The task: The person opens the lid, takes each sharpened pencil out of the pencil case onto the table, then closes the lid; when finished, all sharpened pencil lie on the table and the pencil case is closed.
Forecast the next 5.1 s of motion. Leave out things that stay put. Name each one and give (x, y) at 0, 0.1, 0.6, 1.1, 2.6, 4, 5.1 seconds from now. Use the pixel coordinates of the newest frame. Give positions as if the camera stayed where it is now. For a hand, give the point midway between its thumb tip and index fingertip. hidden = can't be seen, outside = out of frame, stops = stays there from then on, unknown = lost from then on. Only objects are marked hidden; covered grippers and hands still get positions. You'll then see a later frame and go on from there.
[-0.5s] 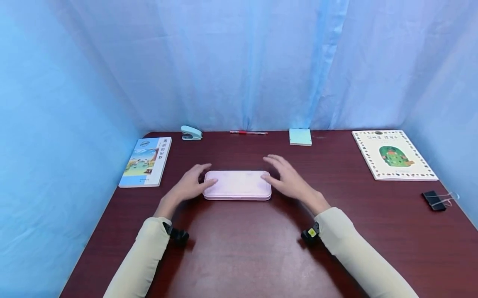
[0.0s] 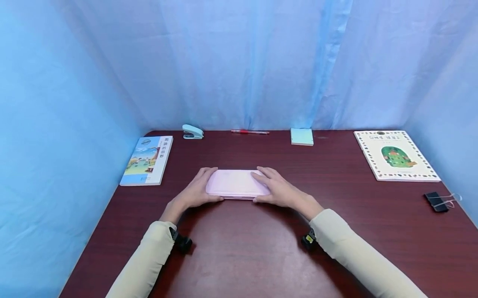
pink pencil case: (238, 184) (238, 184) (236, 182) (236, 181) (239, 172) stops
right hand: (256, 185) (256, 184) (257, 182) (257, 182) (259, 178) (327, 173) (257, 184)

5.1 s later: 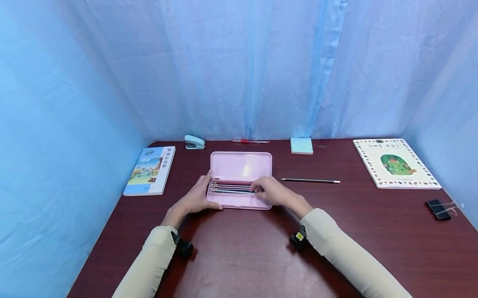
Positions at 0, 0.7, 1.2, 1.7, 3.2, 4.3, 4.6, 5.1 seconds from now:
mint green pencil: hidden (252, 182) (307, 185) (315, 188) (311, 190) stops
pink pencil with dark eraser: hidden hidden hidden hidden hidden hidden (240, 187) (268, 184)
right hand: (258, 192) (272, 185) (325, 186) (333, 189) (259, 193) (255, 193) (255, 192) (286, 184)

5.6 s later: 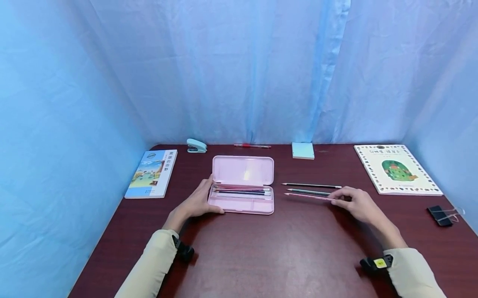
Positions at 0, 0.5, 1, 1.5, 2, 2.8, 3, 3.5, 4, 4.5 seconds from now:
pink pencil with dark eraser: (314, 197) (321, 202) stops
pink pencil with white eraser: hidden hidden hidden hidden hidden (240, 190) (238, 189) (266, 190) (319, 206) (328, 215)
right hand: (332, 199) (338, 202) (337, 201) (296, 190) (257, 194) (258, 198) (258, 197) (285, 191) (336, 206) (344, 211)

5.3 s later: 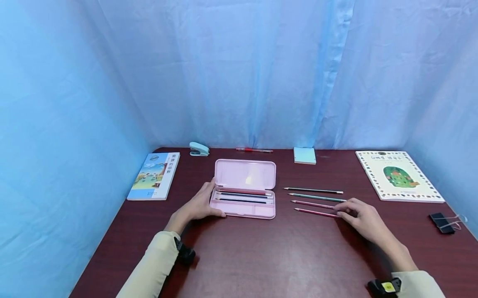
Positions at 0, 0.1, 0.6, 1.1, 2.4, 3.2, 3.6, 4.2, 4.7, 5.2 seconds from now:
red pencil: hidden hidden hidden (242, 195) (274, 193) (332, 227) (333, 228) (340, 231) stops
right hand: (337, 210) (328, 206) (270, 197) (255, 198) (286, 194) (346, 224) (345, 224) (318, 207) (259, 199) (258, 201)

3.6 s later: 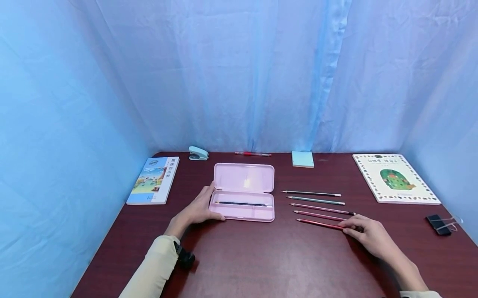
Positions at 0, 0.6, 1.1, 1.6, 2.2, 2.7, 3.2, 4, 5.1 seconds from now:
dark blue striped pencil: hidden hidden hidden (243, 200) (268, 197) (328, 221) (339, 239) stops
right hand: (344, 226) (317, 209) (258, 202) (257, 203) (279, 198) (342, 223) (352, 239) (344, 234) (254, 203)

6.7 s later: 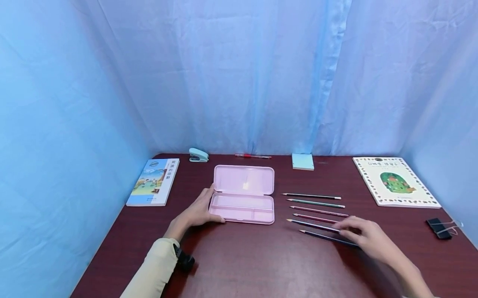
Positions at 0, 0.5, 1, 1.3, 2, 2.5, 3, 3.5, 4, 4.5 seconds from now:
navy pencil with yellow tip: (323, 228) (338, 251) (338, 250) (343, 253) stops
light blue pencil: (241, 207) (241, 207) (241, 207) (241, 207) (241, 207) (241, 206) (251, 201) (291, 213) (332, 239) (336, 261)
right hand: (338, 227) (355, 252) (352, 247) (321, 229) (256, 203) (257, 206) (266, 202) (304, 214) (349, 241) (355, 262)

